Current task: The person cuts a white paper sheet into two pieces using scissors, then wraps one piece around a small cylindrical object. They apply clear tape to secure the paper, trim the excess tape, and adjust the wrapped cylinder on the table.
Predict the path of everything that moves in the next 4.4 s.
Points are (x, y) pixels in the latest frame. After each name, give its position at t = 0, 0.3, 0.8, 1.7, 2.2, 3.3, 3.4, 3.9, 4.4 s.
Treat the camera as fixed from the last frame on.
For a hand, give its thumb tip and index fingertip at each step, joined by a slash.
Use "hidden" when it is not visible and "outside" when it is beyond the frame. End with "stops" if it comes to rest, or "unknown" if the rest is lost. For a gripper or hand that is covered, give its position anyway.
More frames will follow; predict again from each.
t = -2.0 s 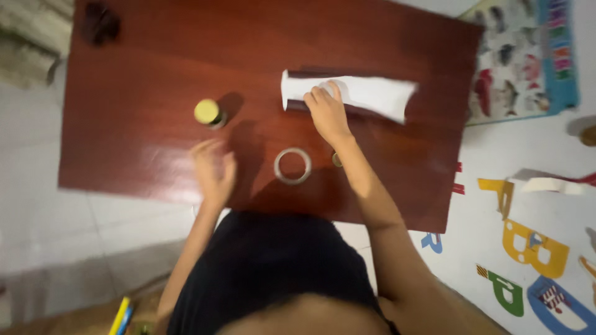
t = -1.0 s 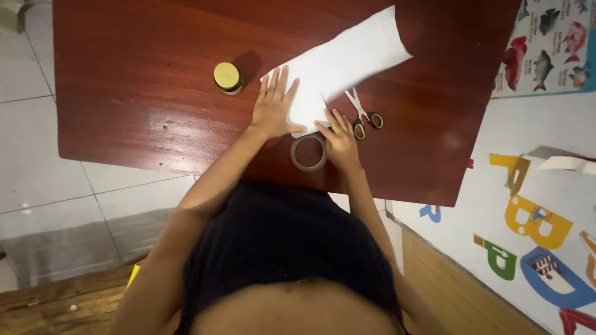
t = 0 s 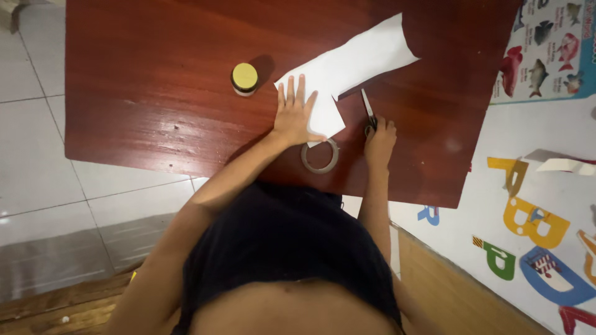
long white paper sheet with brown back: (345, 71) (346, 73) (358, 60) (356, 66) (359, 33) outside outside (288, 11) (285, 12)
scissors with black and green handles: (370, 114) (368, 127) (368, 144) (365, 89) (391, 84) (368, 97) (359, 96) (331, 92) (295, 108)
left hand: (323, 141)/(313, 90) (333, 145)/(316, 96) (314, 119)/(333, 107) (296, 97)/(298, 95) (276, 70)/(285, 72) (263, 80)/(257, 19) (255, 77)/(251, 11) (240, 44)/(246, 23) (245, 48)/(207, 8)
right hand: (371, 127)/(377, 116) (367, 137)/(374, 124) (357, 151)/(354, 141) (342, 94)/(347, 87) (350, 80)/(357, 67) (329, 76)/(337, 55) (323, 77)/(330, 55) (306, 88)/(306, 69) (287, 105)/(285, 102)

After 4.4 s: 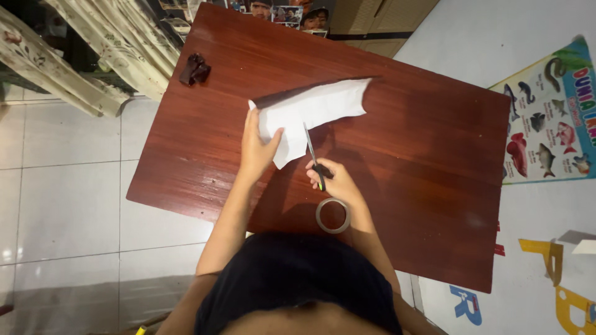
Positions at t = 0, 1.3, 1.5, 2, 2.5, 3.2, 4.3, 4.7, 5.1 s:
long white paper sheet with brown back: (312, 110) (319, 110) (313, 117) (328, 126) (336, 131) (346, 121) stops
short brown-and-white paper piece: hidden hidden hidden hidden hidden (293, 147) (244, 124) (257, 121) (252, 129)
scissors with black and green handles: (314, 158) (308, 161) (309, 161) (313, 162) (319, 158) (322, 144) (388, 154) (390, 163) (390, 163)
left hand: (281, 130)/(260, 105) (274, 143)/(252, 114) (273, 143)/(251, 115) (279, 147)/(260, 118) (287, 149)/(269, 120) (292, 155)/(277, 125) (244, 132)/(218, 100) (256, 129)/(232, 97) (253, 137)/(228, 105)
right hand: (308, 173)/(307, 171) (298, 165)/(294, 159) (297, 163)/(298, 167) (300, 159)/(299, 158) (306, 154)/(305, 150) (315, 146)/(312, 143) (381, 144)/(385, 148) (387, 331)/(356, 331) outside

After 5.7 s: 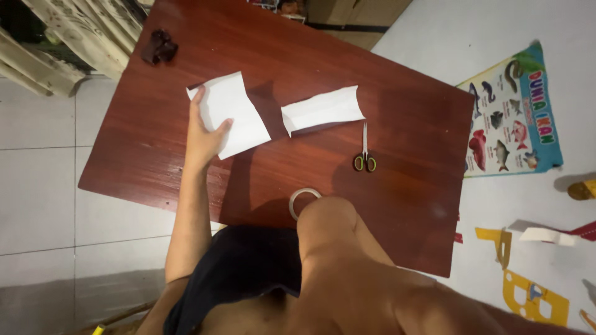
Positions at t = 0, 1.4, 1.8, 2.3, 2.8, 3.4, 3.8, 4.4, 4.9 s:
short brown-and-white paper piece: (229, 114) (251, 137) (247, 140) (245, 140) (244, 138) (251, 149) (252, 150) (249, 145) (250, 138)
small jar with yellow lid: hidden (257, 149) (244, 153) (240, 155) (240, 153) (245, 157) (246, 156) (244, 150) (242, 145)
left hand: (230, 122)/(204, 88) (240, 140)/(240, 125) (231, 129)/(242, 126) (217, 121)/(238, 123) (226, 130)/(235, 124) (244, 161)/(237, 135) (244, 159)/(246, 143) (243, 150)/(243, 137) (242, 144)/(242, 136)
right hand: (332, 324)/(286, 327) (261, 161)/(264, 141) (249, 165)/(250, 145) (245, 167)/(248, 148) (246, 166)/(248, 145) (248, 164)/(252, 151) (248, 159)/(256, 145) (256, 166)/(256, 164) (253, 147)/(258, 146)

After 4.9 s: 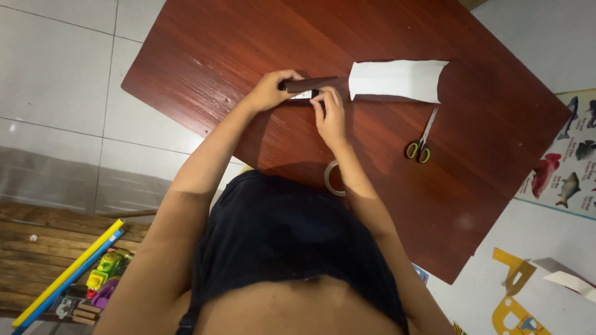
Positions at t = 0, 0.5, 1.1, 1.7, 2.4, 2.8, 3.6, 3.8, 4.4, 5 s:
short brown-and-white paper piece: (312, 88) (308, 88) (306, 79) (307, 74) (307, 71) (303, 70) (303, 72) (306, 70) (314, 71) (324, 90)
small jar with yellow lid: (302, 94) (303, 90) (302, 80) (304, 77) hidden hidden hidden hidden hidden (327, 84)
left hand: (301, 93)/(303, 84) (298, 89)/(304, 81) (293, 63)/(294, 68) (289, 62)/(290, 67) (301, 59)/(302, 57) (297, 70)/(300, 59) (290, 84)/(300, 59) (297, 81)/(301, 58) (299, 84)/(304, 54) (321, 107)/(319, 78)
right hand: (312, 101)/(318, 100) (307, 103)/(307, 93) (292, 101)/(303, 80) (297, 94)/(299, 74) (291, 82)/(307, 64) (297, 85)/(307, 66) (298, 82)/(311, 60) (306, 80)/(315, 61) (367, 164)/(370, 160) (354, 149)/(366, 132)

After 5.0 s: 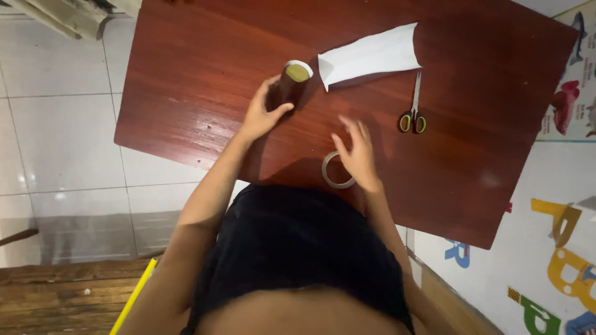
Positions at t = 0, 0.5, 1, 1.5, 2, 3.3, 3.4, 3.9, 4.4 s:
short brown-and-white paper piece: (290, 88) (289, 88) (290, 93) (298, 90) (301, 92) (299, 87) stops
roll of clear tape: (341, 169) (341, 169) (341, 169) (341, 169) (343, 169) (314, 95) (313, 95) (307, 99) (308, 96)
left hand: (292, 105)/(281, 78) (295, 104)/(285, 78) (297, 106)/(285, 79) (291, 108)/(289, 77) (291, 109)/(292, 82) (291, 98)/(304, 80) (290, 97)/(301, 80) (285, 93)/(303, 82) (285, 93)/(300, 76)
right hand: (334, 137)/(341, 117) (292, 101)/(296, 80) (292, 101)/(297, 88) (343, 117)/(342, 110) (361, 162)/(366, 153) (322, 82)/(321, 71) (323, 83)/(323, 72) (319, 95)/(320, 80) (319, 87)/(320, 76)

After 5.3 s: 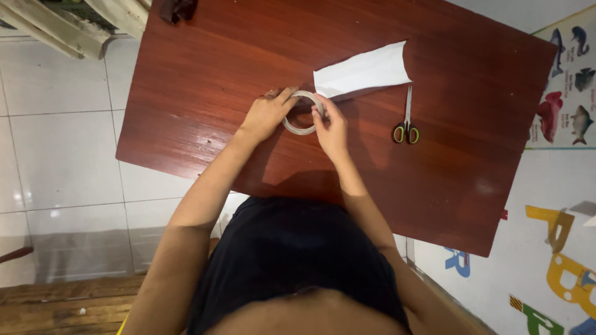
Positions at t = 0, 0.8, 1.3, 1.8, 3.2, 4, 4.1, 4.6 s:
short brown-and-white paper piece: (296, 106) (296, 106) (296, 106) (295, 97) (279, 91) (284, 94) stops
roll of clear tape: (303, 113) (300, 116) (301, 116) (314, 110) (337, 124) stops
left hand: (283, 109)/(297, 94) (282, 109)/(295, 98) (282, 110)/(294, 100) (287, 107)/(305, 94) (274, 92)/(266, 76) (275, 92)/(265, 70) (278, 95)/(268, 73) (280, 96)/(271, 79)
right hand: (315, 112)/(316, 95) (308, 104)/(314, 101) (308, 105)/(314, 103) (330, 100)/(336, 98) (352, 115)/(359, 113) stops

